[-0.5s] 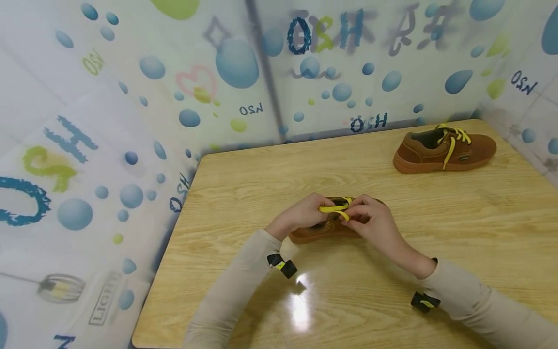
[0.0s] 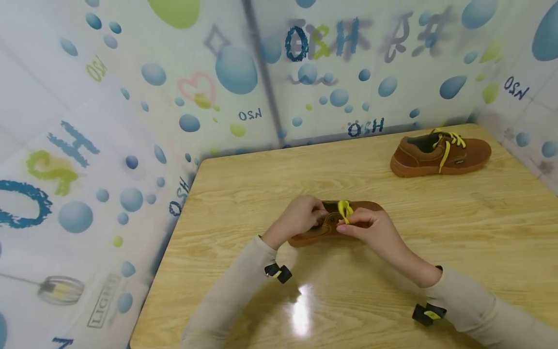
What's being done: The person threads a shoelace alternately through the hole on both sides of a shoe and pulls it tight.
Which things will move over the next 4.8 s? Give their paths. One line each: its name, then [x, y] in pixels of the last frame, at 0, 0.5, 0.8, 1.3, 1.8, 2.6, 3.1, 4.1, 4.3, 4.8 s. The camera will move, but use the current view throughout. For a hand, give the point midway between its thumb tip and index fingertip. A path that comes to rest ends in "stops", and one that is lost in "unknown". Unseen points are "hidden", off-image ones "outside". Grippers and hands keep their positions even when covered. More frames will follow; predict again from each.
yellow shoelace: [344, 210] [344, 209] [342, 210] [341, 210] [338, 211] [325, 213] [320, 213] [326, 210] stops
left hand: [320, 214] [301, 202] [298, 200] [293, 200] [287, 197] [279, 199] [278, 200] [272, 177] [273, 174] [262, 170]
right hand: [334, 227] [338, 222] [339, 221] [342, 218] [340, 217] [341, 216] [337, 217] stops

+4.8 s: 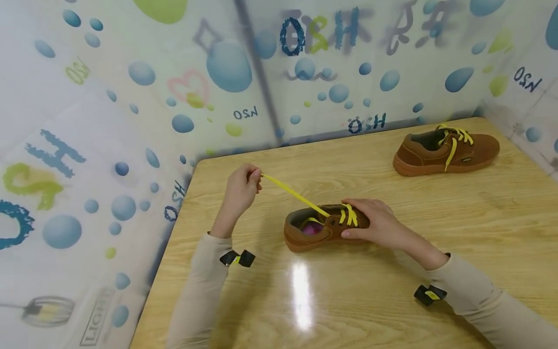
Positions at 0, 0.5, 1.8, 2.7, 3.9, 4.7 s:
yellow shoelace: [324, 213] [323, 213] [325, 216] [327, 215] [338, 213] [326, 213]
left hand: [258, 173] [252, 173] [292, 225] [309, 207] [328, 211] [306, 201]
right hand: [338, 217] [337, 214] [336, 214] [324, 209] [313, 185] [329, 214]

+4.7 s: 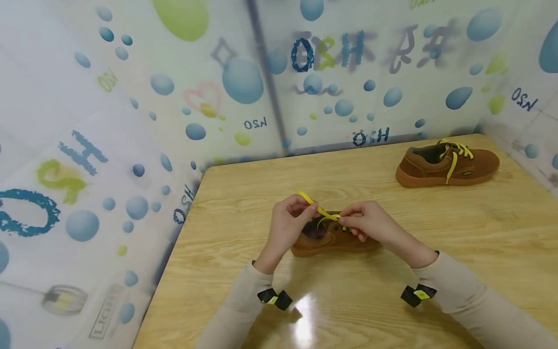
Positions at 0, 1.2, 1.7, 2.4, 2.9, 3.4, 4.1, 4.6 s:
yellow shoelace: [331, 217] [343, 222] [341, 219] [347, 217] [348, 220] stops
left hand: [313, 205] [323, 181] [328, 172] [334, 213] [330, 212] [327, 213] [331, 215] [333, 215]
right hand: [334, 219] [283, 221] [321, 192] [338, 165] [340, 201] [342, 208] [336, 211] [338, 211]

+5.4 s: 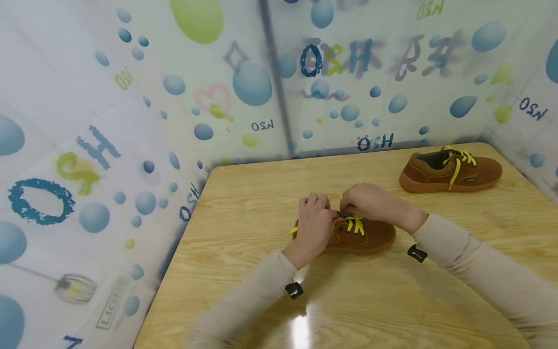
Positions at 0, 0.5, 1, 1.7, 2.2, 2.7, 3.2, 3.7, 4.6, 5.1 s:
yellow shoelace: [353, 224] [353, 224] [347, 219] [346, 220] [346, 220] [345, 220] [344, 218] [344, 220] [340, 222] [347, 218]
left hand: [335, 219] [334, 220] [301, 213] [286, 229] [281, 220] [282, 220] [281, 226] [285, 232] [314, 231] [331, 226]
right hand: [341, 213] [339, 213] [340, 203] [344, 215] [342, 214] [340, 210] [346, 219] [344, 225] [330, 223] [334, 199]

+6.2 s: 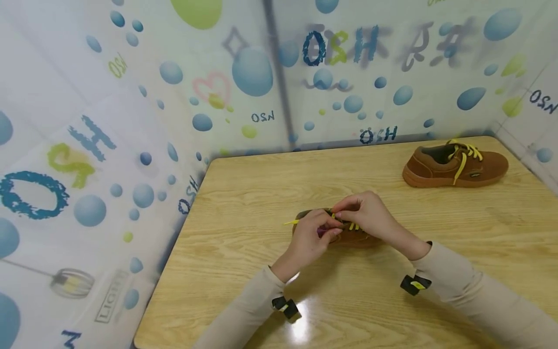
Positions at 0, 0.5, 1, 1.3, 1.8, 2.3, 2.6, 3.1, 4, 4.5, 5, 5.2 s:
left hand: [337, 230] [337, 230] [338, 230] [345, 229] [356, 257] [351, 264] [352, 264] [322, 228] [316, 229] [320, 197] [330, 210] [332, 210]
right hand: [330, 212] [329, 215] [331, 219] [333, 216] [346, 221] [346, 222] [341, 243] [340, 260] [345, 222] [324, 217] [331, 182] [332, 179]

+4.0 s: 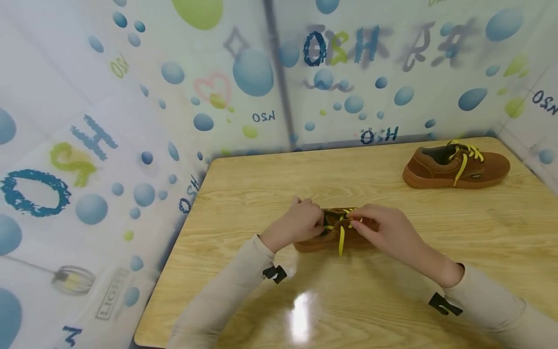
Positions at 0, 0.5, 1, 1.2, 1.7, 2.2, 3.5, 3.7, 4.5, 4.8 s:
yellow shoelace: [344, 226] [341, 230] [345, 219] [347, 219] [344, 227] [343, 228] [345, 216] stops
left hand: [315, 229] [319, 198] [329, 210] [332, 211] [331, 209] [332, 207] [305, 160] [304, 159] [309, 156] [318, 176]
right hand: [344, 222] [323, 217] [330, 182] [331, 179] [339, 216] [338, 216] [344, 207] [342, 212] [329, 203] [331, 196]

